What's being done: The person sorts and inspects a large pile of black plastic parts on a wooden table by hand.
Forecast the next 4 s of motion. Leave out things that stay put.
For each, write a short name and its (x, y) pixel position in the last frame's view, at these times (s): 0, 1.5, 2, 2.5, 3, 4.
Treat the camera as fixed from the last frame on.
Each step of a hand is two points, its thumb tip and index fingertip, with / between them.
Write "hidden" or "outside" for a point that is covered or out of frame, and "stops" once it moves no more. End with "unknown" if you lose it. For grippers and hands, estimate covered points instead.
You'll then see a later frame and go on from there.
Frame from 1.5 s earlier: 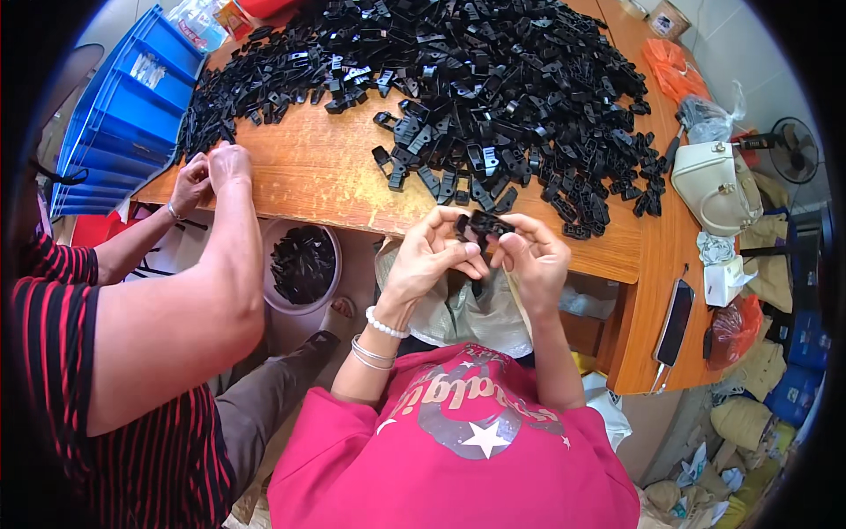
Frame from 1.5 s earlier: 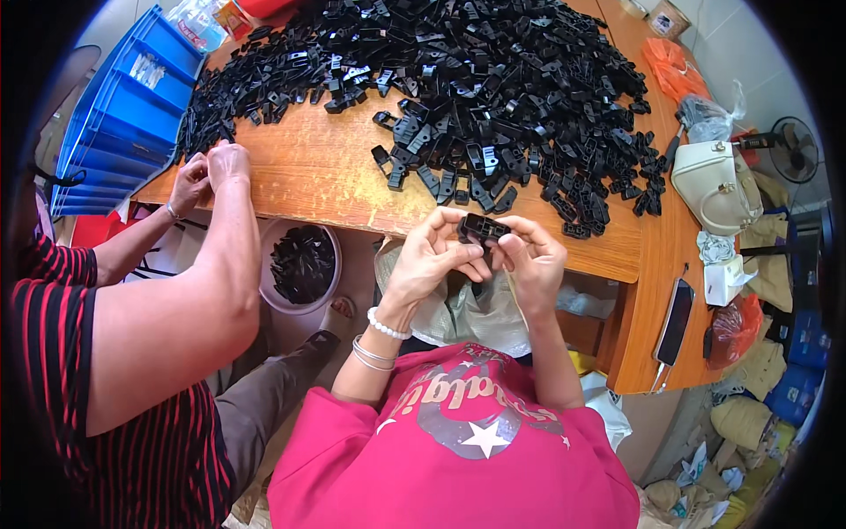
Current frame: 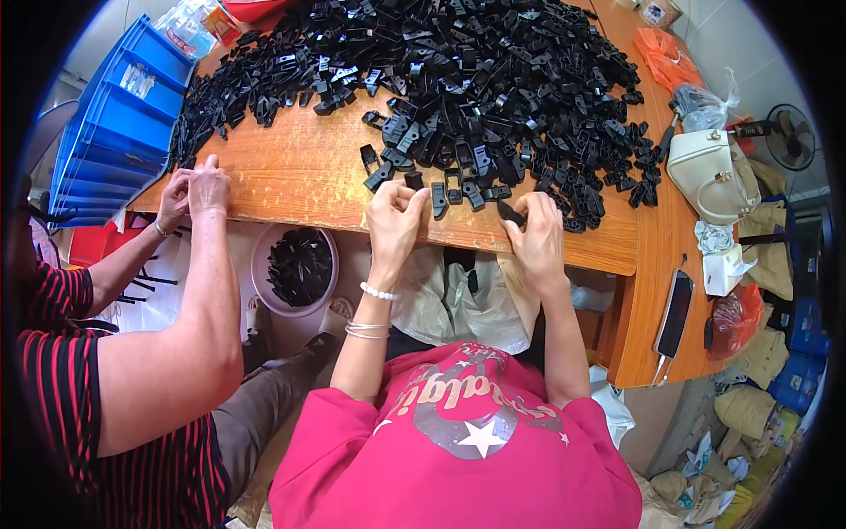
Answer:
black plastic housing: (414, 181) (453, 259) (464, 263) (472, 262) hidden hidden
small black plastic insert: (510, 213) (464, 248) (469, 251) (478, 258) hidden hidden
black plastic housing: (439, 200) (439, 200) (439, 200) (439, 200) (423, 196) (475, 242)
small black plastic insert: (497, 193) (497, 193) (497, 193) (497, 193) (500, 199) (487, 242)
left hand: (426, 191)/(413, 198) (467, 271)/(465, 244) (473, 279)/(475, 259) (475, 270)/(476, 246) (434, 210)/(424, 209) (477, 249)/(473, 225)
right hand: (510, 221)/(519, 211) (479, 257)/(482, 239) (481, 264)/(483, 249) (482, 266)/(482, 243) (507, 207)/(513, 195) (489, 254)/(488, 235)

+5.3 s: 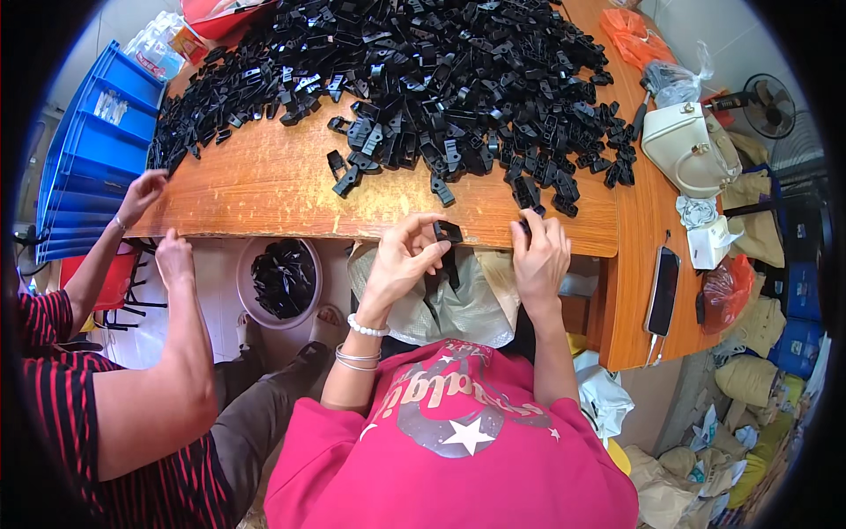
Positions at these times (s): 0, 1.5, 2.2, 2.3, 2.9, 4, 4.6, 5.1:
black plastic housing: (442, 190) (435, 191) (445, 228) (445, 227) hidden hidden hidden hidden
small black plastic insert: hidden (518, 196) (453, 222) (453, 222) hidden hidden hidden hidden
black plastic housing: hidden hidden (419, 188) (419, 188) (417, 185) (456, 224) (470, 233) hidden
left hand: (447, 246)/(445, 220) (445, 203)/(430, 216) (449, 242)/(448, 221) (449, 243)/(449, 222) (423, 193)/(410, 207) (453, 237)/(452, 215) (465, 248)/(468, 215) (464, 164)/(441, 165)
right hand: (520, 227)/(528, 213) (514, 202)/(525, 198) (465, 238)/(461, 216) (465, 238)/(461, 217) (512, 203)/(513, 197) (477, 235)/(481, 219) (475, 242)/(475, 218) (504, 186)/(508, 167)

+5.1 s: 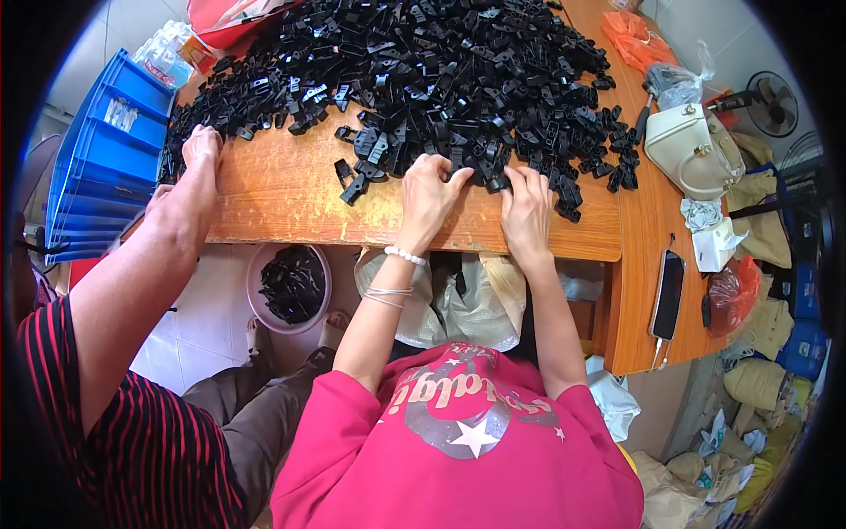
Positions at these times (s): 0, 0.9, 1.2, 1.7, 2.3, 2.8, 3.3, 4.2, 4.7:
black plastic housing: (447, 169) (462, 233) (467, 233) hidden hidden hidden hidden hidden hidden
small black plastic insert: (498, 184) (473, 229) (474, 230) hidden hidden hidden hidden hidden hidden
black plastic housing: hidden hidden hidden (402, 158) (439, 209) (444, 220) hidden hidden hidden
small black plastic insert: hidden hidden hidden (509, 153) (458, 207) (456, 216) hidden hidden hidden
black plastic housing: hidden hidden hidden hidden hidden hidden (355, 136) (441, 218) (450, 225)
small black plastic insert: hidden hidden hidden hidden hidden hidden (502, 151) (452, 214) (461, 222)
left hand: (465, 172)/(443, 173) (465, 241)/(468, 215) (471, 243)/(468, 217) (420, 164)/(410, 164) (450, 219)/(447, 199) (449, 229)/(449, 207) (376, 151)/(366, 144) (435, 225)/(437, 206) (452, 236)/(455, 207)
right hand: (504, 192)/(508, 173) (477, 244)/(475, 219) (481, 238)/(479, 219) (515, 176)/(501, 153) (469, 218)/(470, 198) (458, 224)/(452, 201) (514, 175)/(495, 146) (462, 231)/(465, 220) (465, 232)/(463, 207)

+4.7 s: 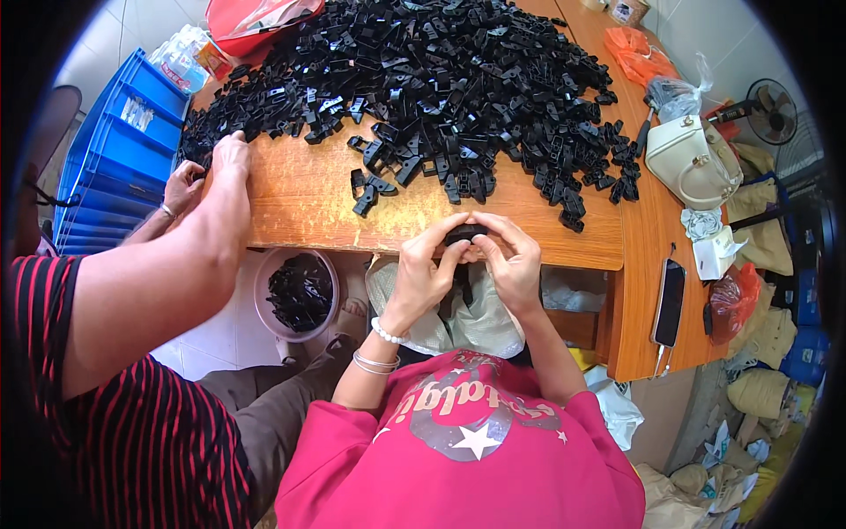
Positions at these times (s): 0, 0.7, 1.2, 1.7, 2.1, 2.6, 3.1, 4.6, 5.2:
black plastic housing: (408, 171) (414, 196) (439, 230) (449, 237) (448, 241) (454, 242) hidden hidden hidden
small black plastic insert: hidden (477, 202) (496, 210) (455, 232) (452, 237) (464, 241) hidden hidden hidden
black plastic housing: (365, 202) (365, 202) (365, 202) (365, 202) (365, 202) (365, 202) (369, 195) (452, 240) hidden
small black plastic insert: hidden hidden hidden hidden hidden hidden (490, 183) (463, 235) hidden
left hand: (463, 245)/(466, 217) (413, 199)/(409, 188) (448, 238)/(444, 219) (459, 250)/(459, 241) (458, 249)/(459, 241) (457, 253)/(456, 229) (367, 204)/(360, 199) (457, 252)/(458, 223) (411, 197)/(392, 182)
right hand: (476, 241)/(475, 217) (481, 209)/(477, 197) (495, 219)/(501, 209) (469, 244)/(462, 225) (470, 248)/(460, 231) (466, 249)/(461, 229) (502, 191)/(490, 177) (464, 246)/(463, 225) (472, 223)/(462, 210)

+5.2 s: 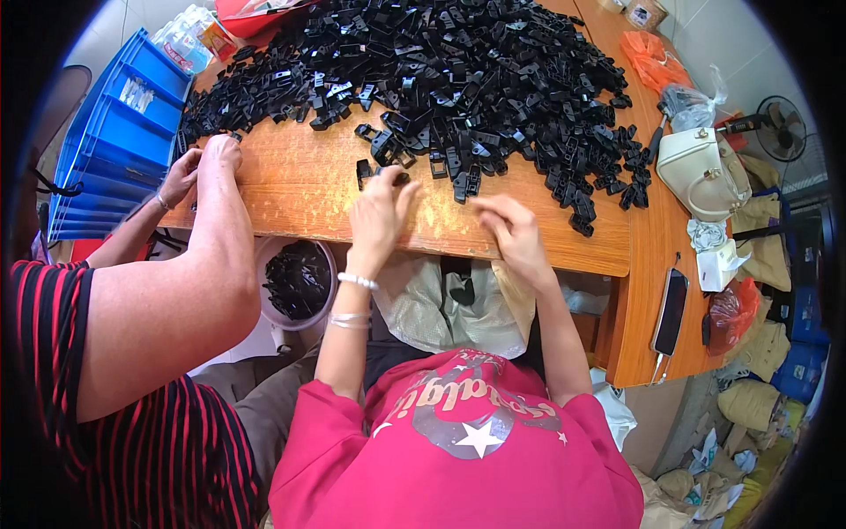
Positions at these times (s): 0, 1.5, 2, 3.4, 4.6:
black plastic housing: (395, 177) (455, 240) hidden hidden hidden
black plastic housing: hidden (385, 159) (385, 159) (385, 159) (448, 213)
left hand: (420, 189)/(400, 173) (442, 233)/(438, 208) (375, 180)/(358, 176) (406, 182)/(380, 166) (457, 219)/(460, 202)
right hand: (482, 220)/(472, 206) (465, 244)/(459, 229) (461, 199)/(455, 181) (483, 214)/(479, 209) (469, 221)/(462, 198)

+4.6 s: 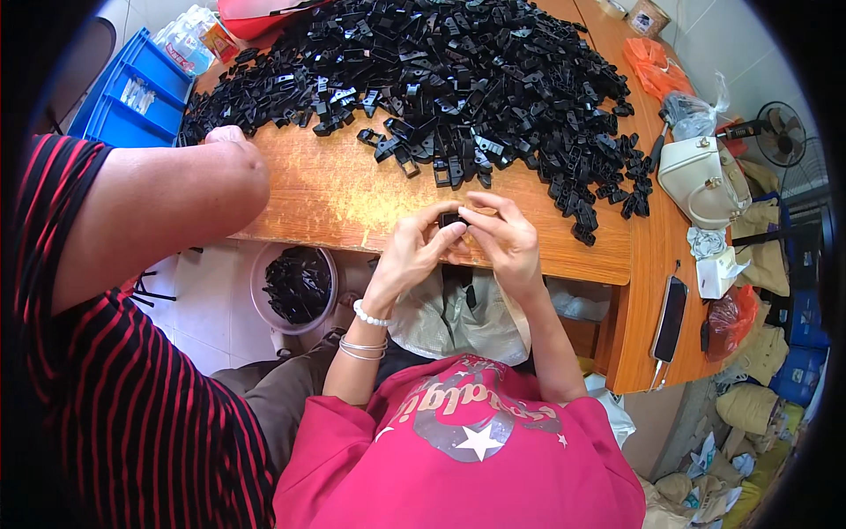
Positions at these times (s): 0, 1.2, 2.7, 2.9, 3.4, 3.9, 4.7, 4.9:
small black plastic insert: hidden hidden hidden hidden hidden hidden (507, 236) (489, 250)
left hand: (461, 227)/(464, 210) (466, 203)/(455, 152) (477, 270)/(471, 247) (481, 274)/(475, 251) (484, 279)/(486, 258) (445, 230)/(435, 227) (476, 266)/(468, 246) (480, 272)/(473, 250)
right hand: (473, 229)/(466, 206) (475, 144)/(486, 135) (537, 231)/(539, 225) (546, 230)/(540, 211) (505, 276)/(500, 251) (515, 231)/(517, 225) (509, 253)/(516, 234) (496, 264)/(499, 246)

